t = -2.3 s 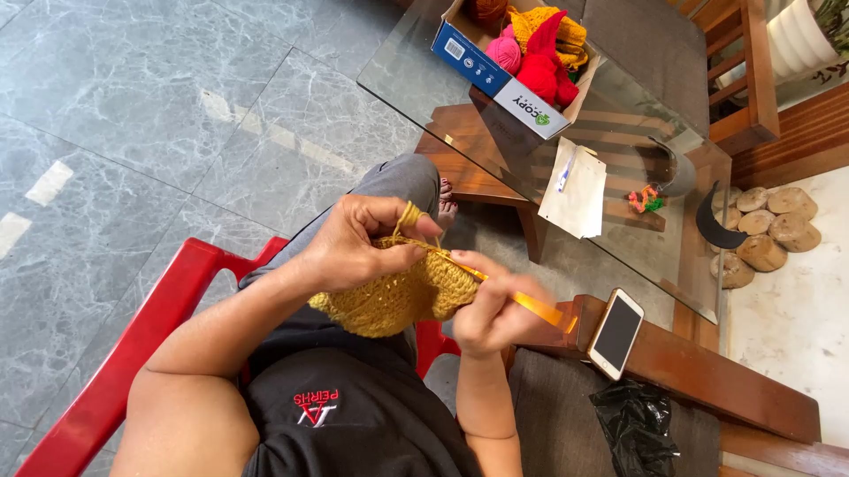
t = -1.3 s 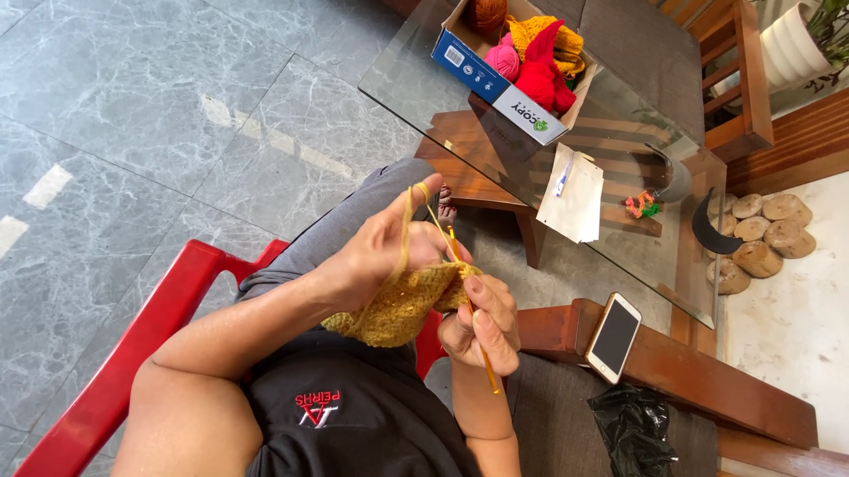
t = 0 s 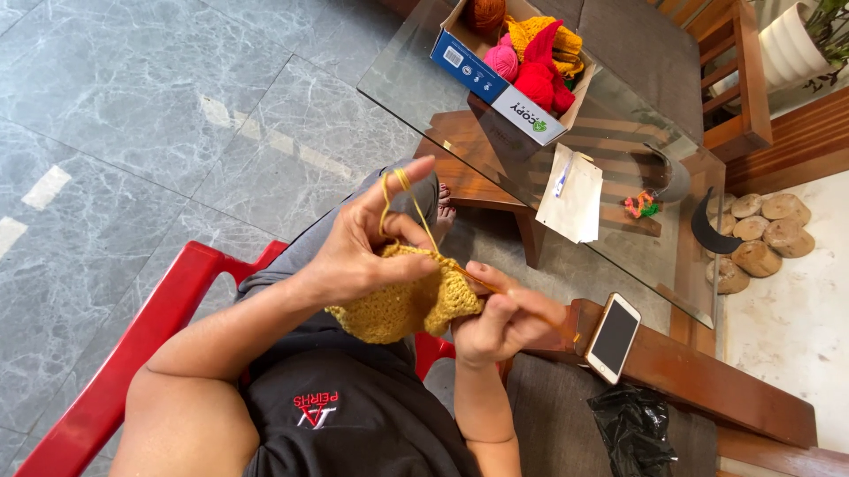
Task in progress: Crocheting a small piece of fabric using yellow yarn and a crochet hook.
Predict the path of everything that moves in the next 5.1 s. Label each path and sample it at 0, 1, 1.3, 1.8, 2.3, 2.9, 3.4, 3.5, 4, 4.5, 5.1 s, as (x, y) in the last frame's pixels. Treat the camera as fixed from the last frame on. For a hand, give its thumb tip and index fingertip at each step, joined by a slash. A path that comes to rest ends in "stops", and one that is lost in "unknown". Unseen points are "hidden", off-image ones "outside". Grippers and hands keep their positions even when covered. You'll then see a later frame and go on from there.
yellow crochet piece with yarn: (398, 302) (386, 296) (396, 293) (391, 296) (380, 297) (397, 287) (396, 285) (398, 287) (396, 291) (296, 288) (375, 268)
orange-gold crochet hook: (504, 294) (505, 299) (491, 284) (471, 287) (509, 302) (483, 268) (464, 250) (481, 256) (496, 260) (315, 277) (460, 230)
left hand: (436, 272)/(428, 160) (419, 260)/(427, 159) (438, 270)/(431, 167) (433, 276)/(436, 175) (410, 265)/(447, 189) (435, 267)/(436, 175) (431, 265)/(435, 174) (428, 263)/(431, 172) (419, 260)/(439, 190) (284, 265)/(268, 173) (383, 243)/(377, 172)
right hand: (512, 302)/(519, 300) (504, 305)/(506, 296) (490, 287)/(498, 285) (468, 295)/(476, 291) (517, 309)/(515, 303) (480, 258)/(481, 268) (481, 271)/(478, 266) (490, 266)/(488, 261) (516, 259)/(506, 258) (297, 291)/(316, 290) (459, 231)/(456, 232)

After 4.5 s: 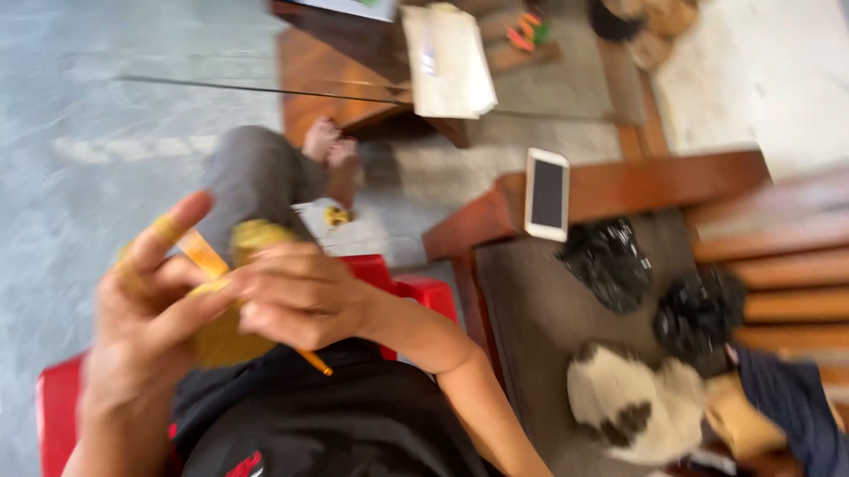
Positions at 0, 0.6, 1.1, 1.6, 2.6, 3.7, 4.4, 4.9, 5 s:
yellow crochet piece with yarn: (239, 318) (323, 286) (363, 280) (345, 280) (361, 287) (331, 295) (339, 295) (352, 290) (353, 288)
orange-gold crochet hook: (257, 305) (405, 237) (420, 243) (453, 269) (449, 253) (459, 284) (464, 280) (427, 244) (440, 242)
left hand: (222, 296)/(197, 201) (330, 259)/(314, 187) (400, 243)/(379, 161) (377, 248)/(378, 175) (331, 277)/(386, 225) (364, 267)/(394, 206) (356, 259)/(390, 215) (406, 267)/(406, 194) (398, 266)/(406, 218)
right hand: (242, 320)/(257, 319) (403, 239)/(403, 239) (440, 248)/(441, 253) (456, 276)/(455, 269) (464, 251)/(456, 251) (460, 288)/(460, 282) (473, 286)/(472, 281) (439, 244)/(438, 244) (450, 243)/(449, 242)

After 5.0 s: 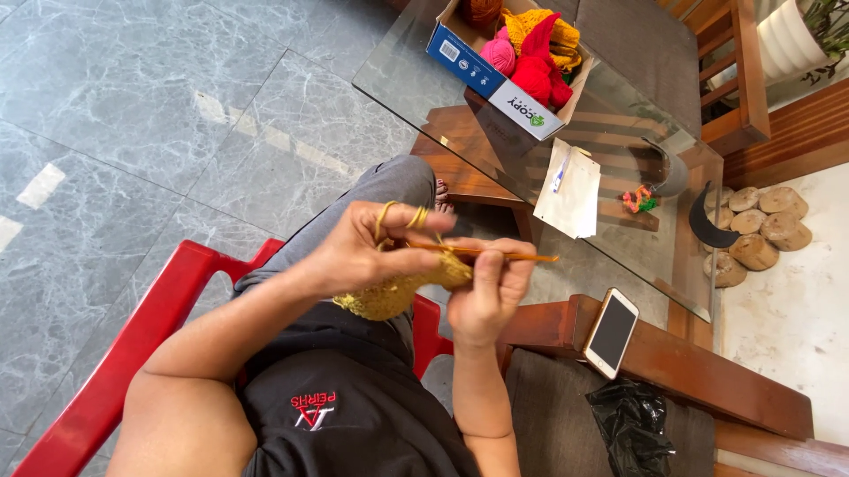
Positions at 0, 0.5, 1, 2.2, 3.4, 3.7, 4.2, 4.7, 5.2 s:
yellow crochet piece with yarn: (395, 288) (391, 290) (411, 275) (393, 283) (393, 289) (404, 291) (393, 285) (405, 286) (385, 287)
orange-gold crochet hook: (483, 252) (480, 257) (468, 273) (459, 277) (488, 262) (493, 274) (478, 269) (494, 280) (463, 280)
left hand: (444, 272)/(457, 225) (407, 259)/(383, 281) (438, 256)/(451, 200) (430, 243)/(428, 192) (411, 218)/(431, 179) (444, 264)/(412, 146) (436, 272)/(420, 158) (437, 263)/(428, 168) (428, 271)/(443, 175)
right hand: (494, 254)/(491, 253) (491, 252)/(488, 253) (460, 262)/(458, 268) (448, 264)/(449, 265) (490, 259)/(497, 259) (493, 272)/(509, 276) (472, 268)/(479, 272) (492, 278)/(501, 282) (457, 284)/(459, 284)

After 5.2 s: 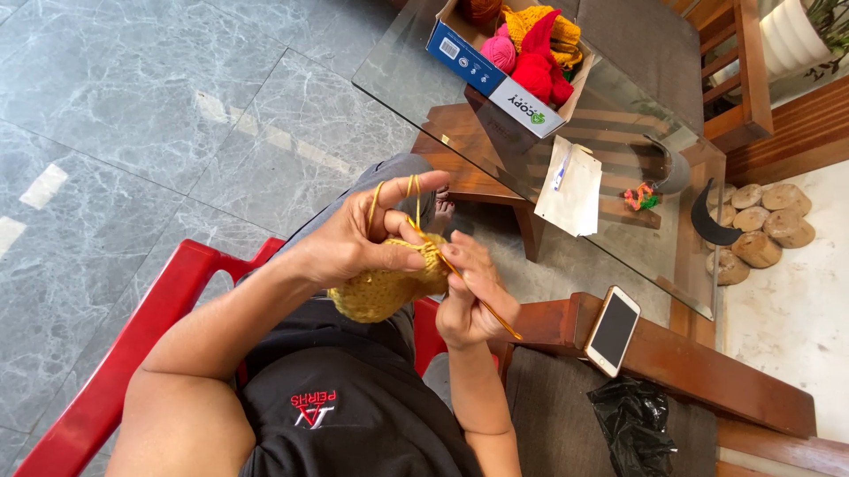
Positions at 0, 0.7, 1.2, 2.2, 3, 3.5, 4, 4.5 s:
yellow crochet piece with yarn: (385, 285) (393, 285) (383, 296) (404, 282) (390, 292) (398, 290) (404, 282) (396, 290)
orange-gold crochet hook: (463, 278) (473, 260) (501, 283) (503, 254) (503, 262) (491, 254) (472, 286) (479, 250)
left hand: (428, 269)/(442, 173) (433, 269)/(450, 192) (401, 276)/(447, 214) (396, 213)/(377, 220) (421, 273)/(428, 159) (430, 266)/(422, 152) (424, 271)/(409, 157) (432, 285)/(430, 168)
right hand: (457, 282)/(459, 282) (477, 262)/(484, 261) (506, 292)/(511, 286) (513, 253)/(515, 252) (511, 259)/(514, 257) (505, 254)/(507, 253) (463, 272)/(449, 256) (497, 250)/(497, 248)

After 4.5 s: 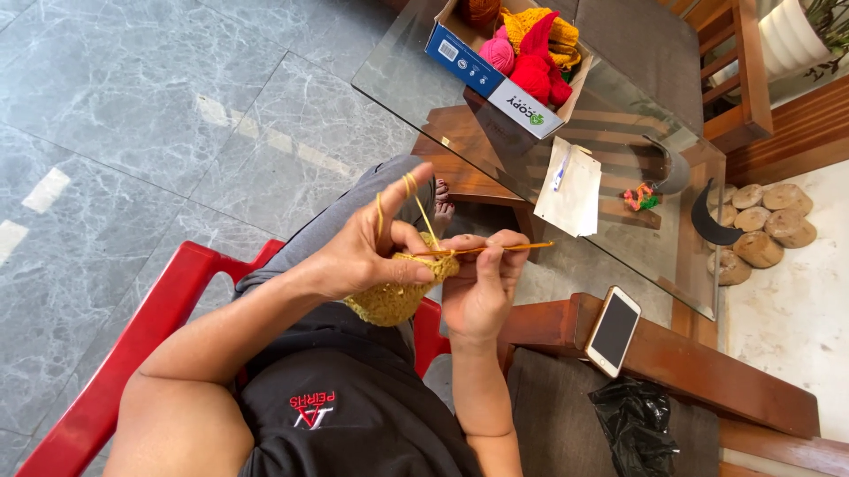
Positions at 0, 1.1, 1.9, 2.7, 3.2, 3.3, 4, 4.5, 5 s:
yellow crochet piece with yarn: (395, 290) (389, 286) (389, 283) (387, 282) (390, 283) (390, 285) (403, 285) (392, 284) (377, 282)
orange-gold crochet hook: (478, 250) (494, 284) (501, 284) (456, 269) (483, 274) (480, 262) (483, 267) (457, 269) (488, 300)
left hand: (431, 285)/(429, 168) (413, 254)/(419, 172) (415, 251)/(424, 178) (425, 265)/(431, 171) (429, 268)/(438, 181) (432, 273)/(440, 181) (432, 283)/(435, 159) (431, 260)/(443, 180) (394, 248)/(424, 211)
right hand: (496, 250)/(496, 248) (486, 279)/(478, 276) (507, 290)/(496, 282) (449, 272)/(447, 265) (482, 279)/(475, 269) (484, 268)/(476, 259) (494, 271)/(490, 264) (449, 273)/(448, 265) (490, 307)/(485, 295)

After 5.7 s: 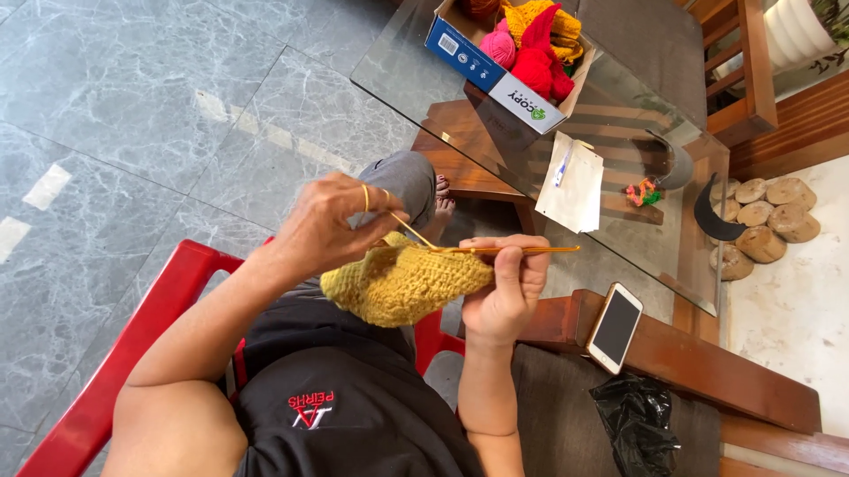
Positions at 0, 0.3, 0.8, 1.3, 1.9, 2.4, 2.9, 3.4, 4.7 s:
yellow crochet piece with yarn: (402, 281) (403, 284) (405, 289) (398, 289) (388, 276) (382, 285) (392, 274) stops
orange-gold crochet hook: (504, 249) (499, 258) (507, 260) (504, 267) (440, 281) (445, 278) (477, 293) (494, 257) (508, 281)
left hand: (402, 222)/(402, 215) (370, 231)/(425, 199) (434, 280)/(439, 163) (418, 263)/(437, 181) (433, 264)/(430, 168) (421, 250)/(421, 165) (411, 237)/(413, 186) (426, 244)/(431, 226) (424, 253)/(433, 195)
right hand: (517, 248)/(504, 251) (513, 259)/(500, 261) (518, 261)/(511, 258) (512, 266)/(504, 267) (429, 274)/(436, 277) (435, 286)/(442, 286) (470, 298)/(467, 288) (499, 258)/(498, 257) (512, 285)/(510, 280)

